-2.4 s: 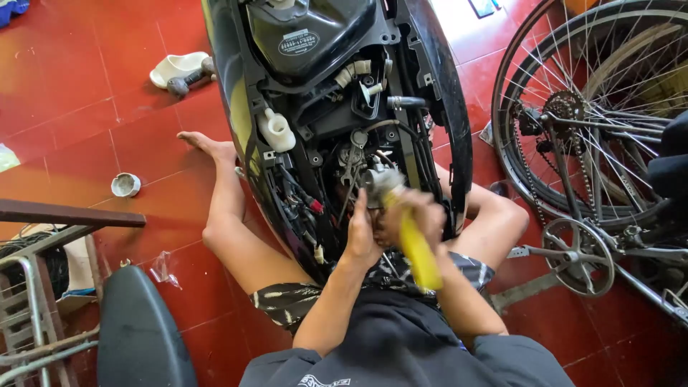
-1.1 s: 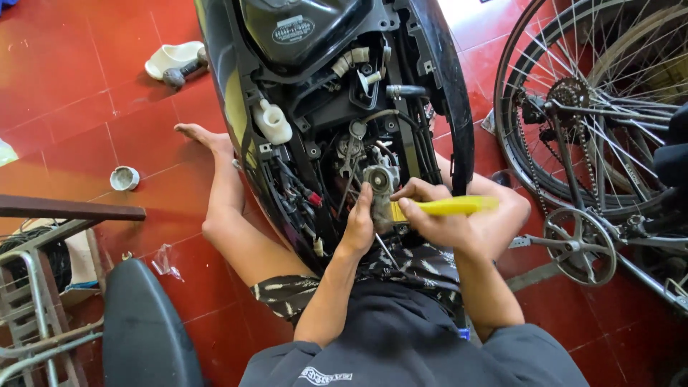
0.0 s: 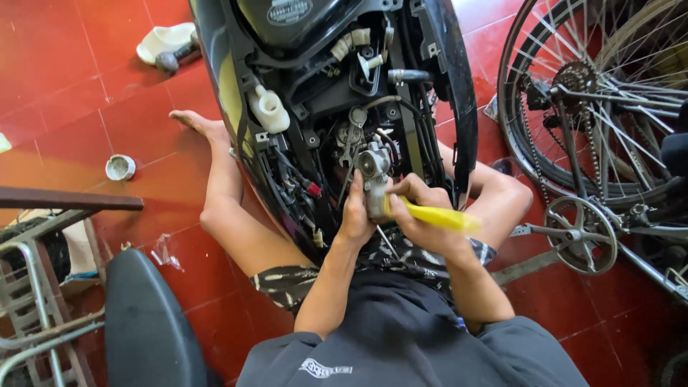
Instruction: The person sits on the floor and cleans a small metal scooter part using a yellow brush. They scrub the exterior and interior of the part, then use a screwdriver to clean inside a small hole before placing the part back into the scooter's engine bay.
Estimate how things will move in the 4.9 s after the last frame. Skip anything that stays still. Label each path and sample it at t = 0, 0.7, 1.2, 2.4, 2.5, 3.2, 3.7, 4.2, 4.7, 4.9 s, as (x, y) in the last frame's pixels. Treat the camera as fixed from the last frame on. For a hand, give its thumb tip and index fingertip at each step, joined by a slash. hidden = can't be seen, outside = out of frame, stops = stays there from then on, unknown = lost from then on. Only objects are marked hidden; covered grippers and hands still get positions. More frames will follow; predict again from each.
yellow-handled brush: (424, 214) (449, 207) (435, 199) (426, 222) (426, 217) (426, 222) (427, 220) (447, 210) (444, 220) (412, 232)
left hand: (351, 165)/(389, 180) (362, 170)/(391, 186) (375, 175)/(378, 158) (362, 173)/(379, 161) (364, 174)/(384, 166) (360, 166)/(388, 181) (357, 167)/(388, 198) (356, 169)/(381, 206) (362, 175)/(379, 193) (373, 173)/(376, 160)
right hand: (393, 197)/(392, 197) (415, 193)/(402, 191) (404, 191)/(398, 197) (395, 200)/(391, 190) (394, 204)/(390, 194) (399, 201)/(401, 187) (396, 194)/(404, 179) (422, 188)/(421, 176) (415, 195)/(414, 185) (390, 204)/(390, 195)

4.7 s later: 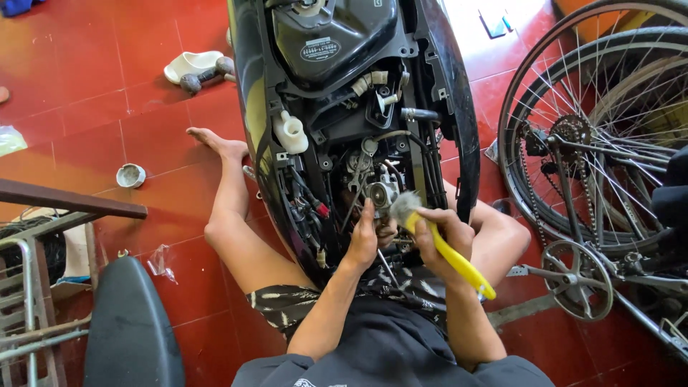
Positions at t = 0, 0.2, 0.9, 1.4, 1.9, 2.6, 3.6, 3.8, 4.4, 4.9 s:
yellow-handled brush: (443, 248) (413, 258) (454, 242) (435, 246) (417, 258) (429, 251) (472, 239) (426, 262) (479, 244) (462, 253)
left hand: (367, 200)/(382, 219) (379, 198)/(381, 188) (372, 198)/(398, 198) (378, 198)/(381, 186) (380, 197)/(379, 187) (373, 204)/(374, 190) (376, 203)/(399, 235) (380, 200)/(382, 188) (366, 199)/(395, 221) (368, 199)/(391, 233)
right hand: (417, 222)/(416, 213) (393, 229)/(394, 220) (422, 221)/(434, 212) (408, 228)/(401, 221) (398, 225)/(408, 212) (395, 230)/(398, 218) (452, 213)/(462, 206) (396, 244)/(397, 226) (452, 226)/(453, 205) (434, 231)/(433, 226)

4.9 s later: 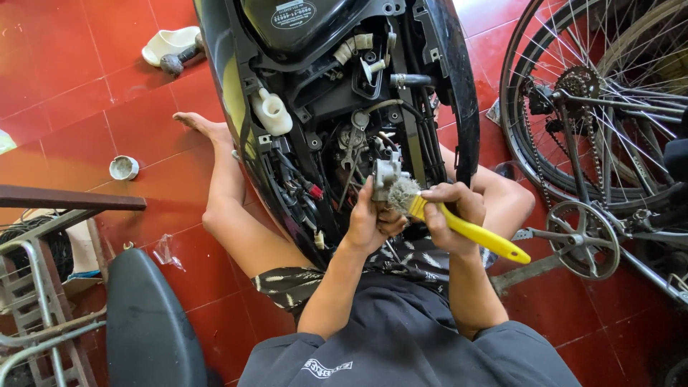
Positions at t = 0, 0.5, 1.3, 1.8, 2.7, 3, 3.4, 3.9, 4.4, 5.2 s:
yellow-handled brush: (458, 225) (442, 228) (450, 216) (451, 217) (448, 211) (446, 215) (466, 214) (440, 242) (426, 224) (418, 223)
small silver metal scooter part: (386, 178) (387, 179) (387, 193) (388, 195) (386, 197) (386, 197) (390, 198) (379, 182) (376, 188) (377, 179)
left hand: (360, 174)/(386, 207) (376, 181)/(390, 167) (378, 186)/(384, 174) (372, 189)/(391, 180) (371, 189)/(393, 184) (372, 188)/(394, 180) (376, 190)/(396, 198) (362, 174)/(392, 182) (355, 171)/(391, 189) (363, 171)/(379, 162)
right hand: (428, 203)/(428, 199) (397, 210)/(400, 202) (412, 204)/(420, 178) (413, 199)/(426, 206) (412, 200)/(428, 210) (413, 201)/(426, 213) (433, 181)/(439, 179) (404, 233)/(419, 240) (396, 198)/(404, 217) (381, 210)/(397, 221)

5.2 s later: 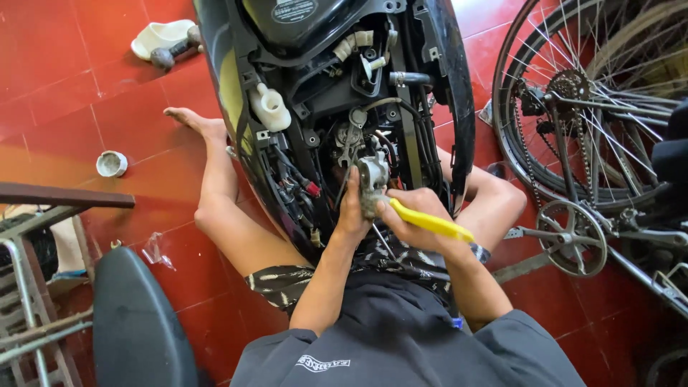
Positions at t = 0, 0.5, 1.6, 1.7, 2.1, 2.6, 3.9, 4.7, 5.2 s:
yellow-handled brush: (417, 218) (421, 219) (392, 233) (383, 236) (423, 228) (425, 237) (454, 222) (476, 201) (449, 226)
small silver metal scooter part: (373, 175) (371, 179) (370, 175) (365, 172) (375, 177) (374, 185) (378, 206) (382, 208) (380, 194)
left hand: (360, 168)/(375, 159) (346, 172)/(367, 204) (365, 171)/(366, 158) (350, 168)/(373, 172) (352, 160)/(383, 176) (347, 176)/(373, 201) (376, 199)/(366, 207) (382, 208)/(370, 211) (391, 207)/(374, 198)
right hand: (380, 206)/(396, 217) (393, 188)/(406, 204) (369, 204)/(381, 209) (362, 207)/(374, 211) (385, 202)/(401, 215) (395, 204)/(407, 222) (412, 211)/(429, 228) (429, 191)/(436, 204) (412, 224)/(432, 238)

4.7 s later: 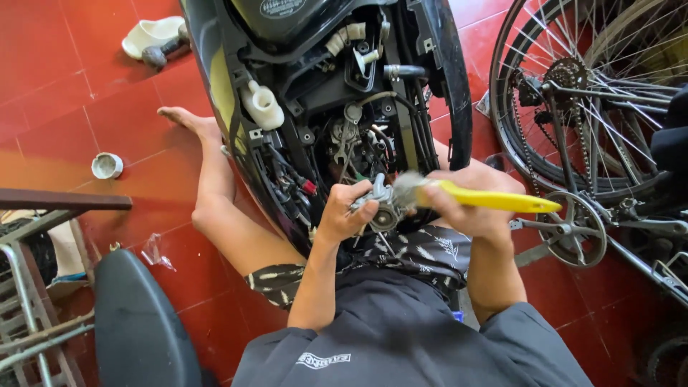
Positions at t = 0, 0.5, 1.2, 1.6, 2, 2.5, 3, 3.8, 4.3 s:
yellow-handled brush: (475, 198) (448, 223) (476, 188) (473, 181) (466, 202) (475, 189) (483, 183) (476, 190) (466, 201)
small silver metal scooter part: (381, 205) (379, 191) (382, 200) (393, 213) (388, 206) (389, 205) (386, 202) (384, 198) (369, 195)
left hand: (380, 206)/(368, 209) (389, 205)/(372, 195) (398, 210)/(377, 195) (407, 222)/(388, 206) (401, 215)/(383, 198) (404, 216)/(385, 197) (400, 215)/(379, 199) (397, 210)/(377, 193) (358, 204)/(369, 185)
right hand: (427, 188)/(435, 202) (411, 222)/(431, 235) (436, 170)/(439, 168) (428, 160)/(425, 166) (429, 175)/(433, 192) (437, 160)/(440, 154) (437, 167)/(440, 193) (438, 167)/(448, 193) (431, 176)/(432, 170)

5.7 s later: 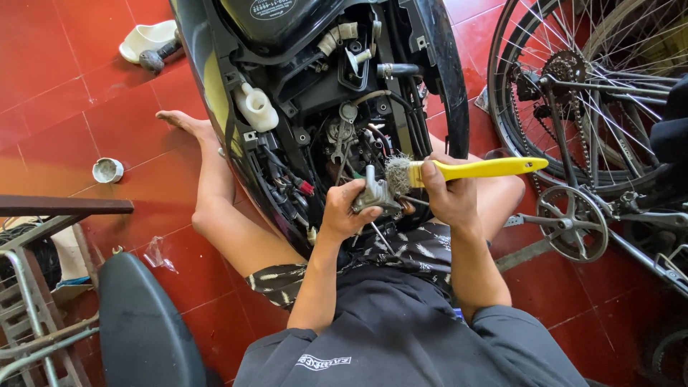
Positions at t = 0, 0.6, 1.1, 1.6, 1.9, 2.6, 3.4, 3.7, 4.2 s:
yellow-handled brush: (466, 170) (468, 187) (475, 173) (481, 173) (463, 192) (388, 224) (394, 221) (415, 177) (345, 69)
small silver metal scooter part: (375, 193) (379, 197) (379, 201) (371, 181) (360, 170) (338, 164) (338, 165) (348, 168) (346, 170)
left hand: (386, 210)/(373, 194) (391, 209)/(374, 185) (394, 212)/(380, 188) (346, 172)/(375, 189) (338, 163)/(367, 182) (319, 165)/(352, 172) (328, 166)/(355, 172) (329, 165)/(360, 176) (325, 171)/(359, 180)
right hand: (428, 161)/(423, 184) (424, 180)/(434, 204) (433, 177)/(441, 202) (454, 162)/(448, 181) (440, 178)/(423, 177) (373, 205)/(365, 192) (369, 204)/(369, 197) (382, 164)/(384, 160) (352, 72)/(360, 51)

